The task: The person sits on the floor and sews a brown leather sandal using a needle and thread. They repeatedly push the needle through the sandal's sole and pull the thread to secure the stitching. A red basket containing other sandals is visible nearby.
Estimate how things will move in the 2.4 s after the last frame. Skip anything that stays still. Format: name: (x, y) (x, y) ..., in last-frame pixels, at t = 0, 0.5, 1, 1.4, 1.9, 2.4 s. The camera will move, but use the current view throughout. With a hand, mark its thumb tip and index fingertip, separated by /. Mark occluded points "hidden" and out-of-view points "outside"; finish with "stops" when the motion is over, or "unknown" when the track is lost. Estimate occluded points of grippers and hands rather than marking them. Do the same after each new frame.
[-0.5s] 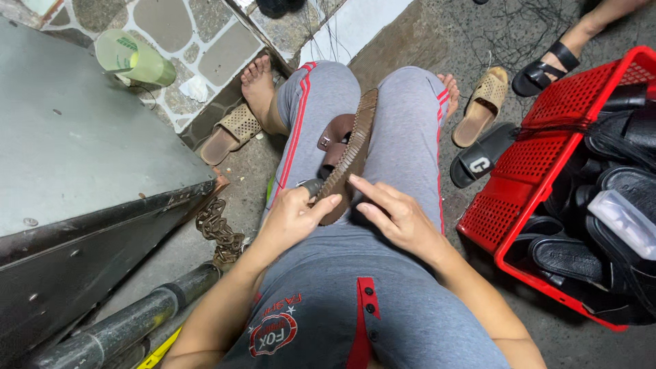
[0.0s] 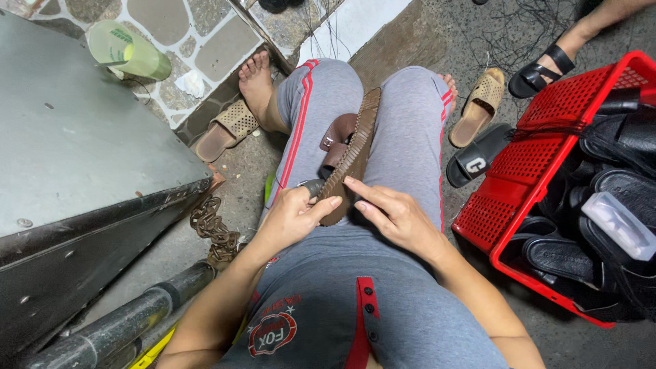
brown leather sandal: (348, 154) (351, 150) (351, 150) (352, 148) (359, 158) (358, 169)
needle with black thread: hidden (316, 186) (316, 187) (321, 190) (329, 199) (333, 216)
left hand: (327, 202)/(319, 212) (348, 203)/(323, 212) (350, 204)/(323, 215) (351, 205)/(325, 217) (359, 222)/(333, 225) (317, 230)/(304, 237)
right hand: (358, 204)/(344, 180) (365, 206)/(350, 190) (354, 199)/(344, 184) (349, 200)/(341, 183) (364, 212)/(358, 197) (367, 222)/(360, 206)

